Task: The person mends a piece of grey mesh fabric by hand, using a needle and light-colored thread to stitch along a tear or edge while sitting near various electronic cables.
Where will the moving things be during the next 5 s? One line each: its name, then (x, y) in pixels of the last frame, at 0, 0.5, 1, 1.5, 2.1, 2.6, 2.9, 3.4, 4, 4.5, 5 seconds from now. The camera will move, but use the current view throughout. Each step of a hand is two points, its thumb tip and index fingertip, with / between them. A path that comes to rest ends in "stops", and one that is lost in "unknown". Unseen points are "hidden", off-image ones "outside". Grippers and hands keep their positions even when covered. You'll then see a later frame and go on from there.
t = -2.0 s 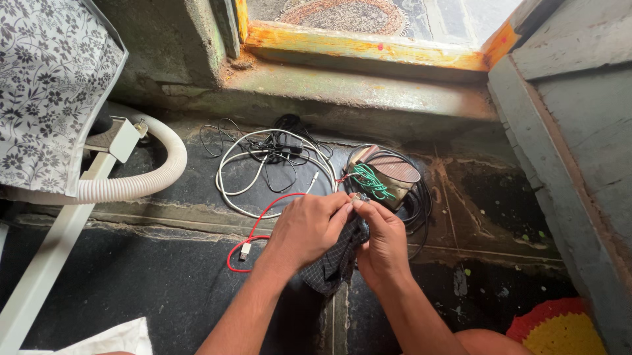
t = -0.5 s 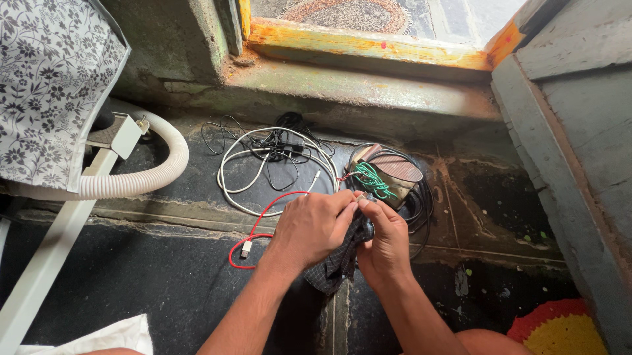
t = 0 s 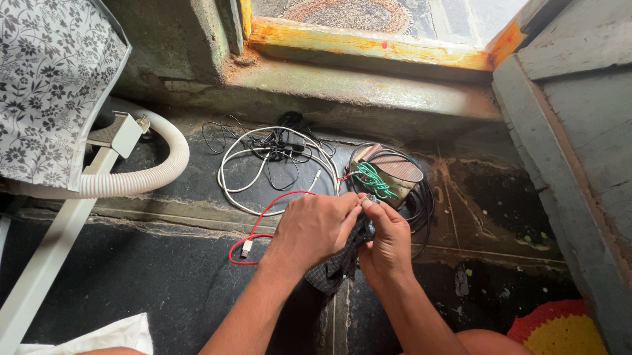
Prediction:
grey checked fabric: (343, 256) (343, 256) (344, 256) (347, 256) (344, 252) (346, 252) (350, 256) (353, 252) (370, 228) (361, 232) (365, 224)
red USB cable: (267, 235) (264, 238) (264, 237) (266, 237) (265, 237) (273, 242) (279, 245) stops
left hand: (359, 208)/(351, 209) (358, 207)/(352, 203) (358, 209)/(352, 203) (355, 207)/(344, 213) (356, 203)/(346, 208) (358, 200)/(357, 219) (359, 197)/(362, 220) (361, 200)/(360, 220) (356, 197)/(361, 214) (352, 194)/(349, 210) (360, 200)/(360, 206)
right hand: (368, 203)/(363, 199) (365, 205)/(360, 196) (363, 204)/(360, 196) (365, 206)/(362, 198) (366, 204)/(361, 194) (365, 204)/(360, 194) (367, 202)/(358, 194) (371, 201)/(366, 195) (407, 198)/(377, 185) (385, 198)/(371, 186) (376, 199)/(364, 195)

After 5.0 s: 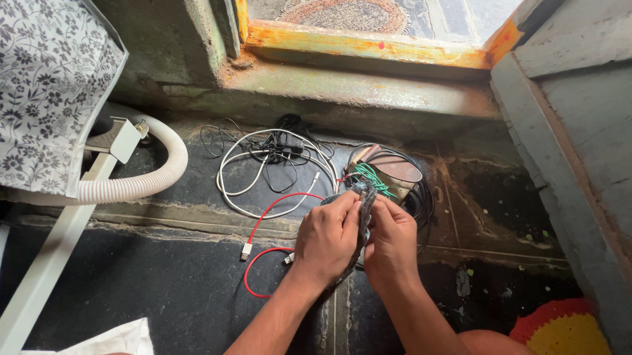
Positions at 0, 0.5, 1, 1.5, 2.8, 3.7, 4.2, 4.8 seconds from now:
grey checked fabric: (363, 225) (366, 210) (371, 209) (370, 208) (372, 223) (373, 226) (373, 226) (365, 226)
right hand: (374, 200)/(362, 197) (379, 200)/(370, 200) (389, 202)/(374, 200) (383, 199)/(379, 201) (377, 199)/(373, 189) (377, 203)/(375, 197) (376, 201)/(373, 198) (375, 194)/(365, 196)

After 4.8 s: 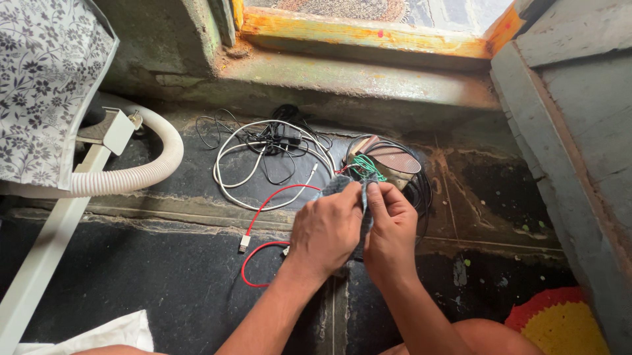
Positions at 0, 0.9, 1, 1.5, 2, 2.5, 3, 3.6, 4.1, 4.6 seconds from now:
grey checked fabric: (364, 219) (360, 222) (352, 226) (369, 217) (366, 214) (352, 234) (368, 229) (367, 232) (357, 246) (355, 244)
left hand: (361, 200)/(356, 201) (354, 195)/(357, 196) (345, 192)/(347, 194) (364, 203)/(359, 209) (360, 203)/(359, 205) (343, 194)/(348, 180) (368, 196)/(364, 205) (354, 185)/(357, 209) (359, 193)/(356, 200) (349, 193)/(351, 197)
right hand: (374, 187)/(364, 189) (377, 183)/(360, 189) (363, 190)/(352, 185) (385, 186)/(370, 193) (382, 189)/(367, 193) (362, 185)/(354, 181) (401, 180)/(377, 194) (416, 182)/(392, 178) (371, 189)/(368, 184) (361, 193)/(356, 184)

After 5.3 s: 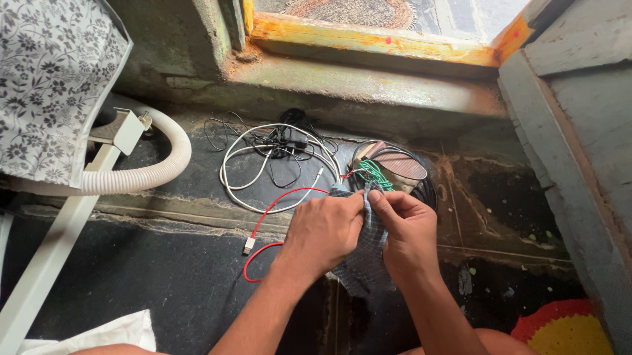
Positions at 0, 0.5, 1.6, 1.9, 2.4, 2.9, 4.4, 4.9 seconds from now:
grey checked fabric: (365, 247) (361, 241) (357, 242) (356, 236) (355, 242) (355, 250) (356, 258) (354, 256)
left hand: (362, 212)/(360, 206) (357, 197)/(352, 205) (355, 198)/(349, 202) (354, 197)/(347, 202) (356, 196)/(353, 201) (360, 204)/(352, 209) (367, 207)/(364, 210) (361, 191)/(358, 217)
right hand: (375, 197)/(372, 196) (373, 198)/(366, 191) (367, 197)/(362, 190) (363, 202)/(359, 194) (374, 197)/(362, 189) (377, 193)/(364, 191) (386, 186)/(367, 196) (401, 195)/(376, 190)

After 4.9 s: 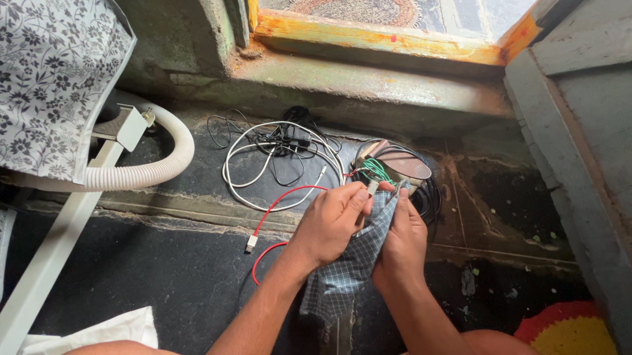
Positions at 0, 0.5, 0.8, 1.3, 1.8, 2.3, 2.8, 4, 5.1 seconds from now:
grey checked fabric: (357, 254) (361, 253) (362, 249) (362, 260) (363, 260) (367, 260) (369, 263) (368, 258) (365, 257)
left hand: (366, 189)/(362, 215) (367, 192)/(361, 216) (364, 194)/(360, 209) (371, 204)/(358, 209) (373, 203)/(361, 211) (375, 197)/(368, 209) (379, 205)/(377, 202) (379, 202)/(371, 207) (370, 195)/(362, 210)
right hand: (405, 193)/(380, 187) (385, 194)/(386, 186) (397, 197)/(383, 184) (380, 201)/(377, 192) (382, 200)/(379, 192) (392, 200)/(381, 191) (388, 204)/(383, 194) (386, 200)/(381, 193) (381, 198)/(377, 190)

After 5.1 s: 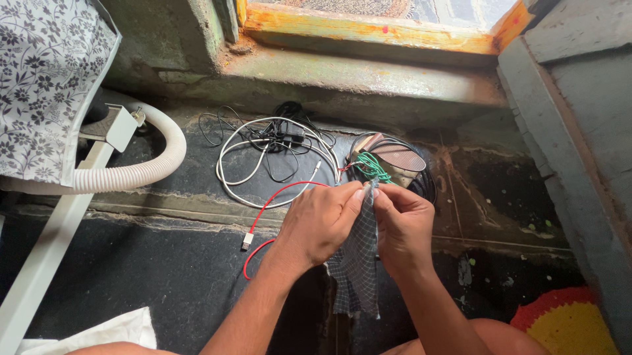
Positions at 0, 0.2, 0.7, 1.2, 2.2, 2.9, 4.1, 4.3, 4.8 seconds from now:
grey checked fabric: (359, 252) (353, 253) (351, 250) (352, 242) (346, 253) (345, 254) (349, 238) (348, 241) (347, 246)
red USB cable: (273, 240) (272, 240) (271, 240) (266, 238) (356, 237) (363, 253) (348, 215) (349, 221) (340, 224)
left hand: (362, 191)/(355, 205) (361, 187)/(349, 199) (357, 190)/(352, 194) (359, 194)/(348, 197) (355, 196)/(348, 185) (358, 189)/(359, 187) (347, 191)/(342, 182) (349, 196)/(344, 185) (338, 195)/(339, 183)
right hand: (375, 193)/(371, 185) (376, 189)/(368, 180) (368, 187)/(357, 182) (381, 187)/(380, 174) (363, 193)/(350, 195) (363, 198)/(342, 188) (355, 185)/(350, 179) (355, 186)/(352, 181) (350, 190)/(346, 185)

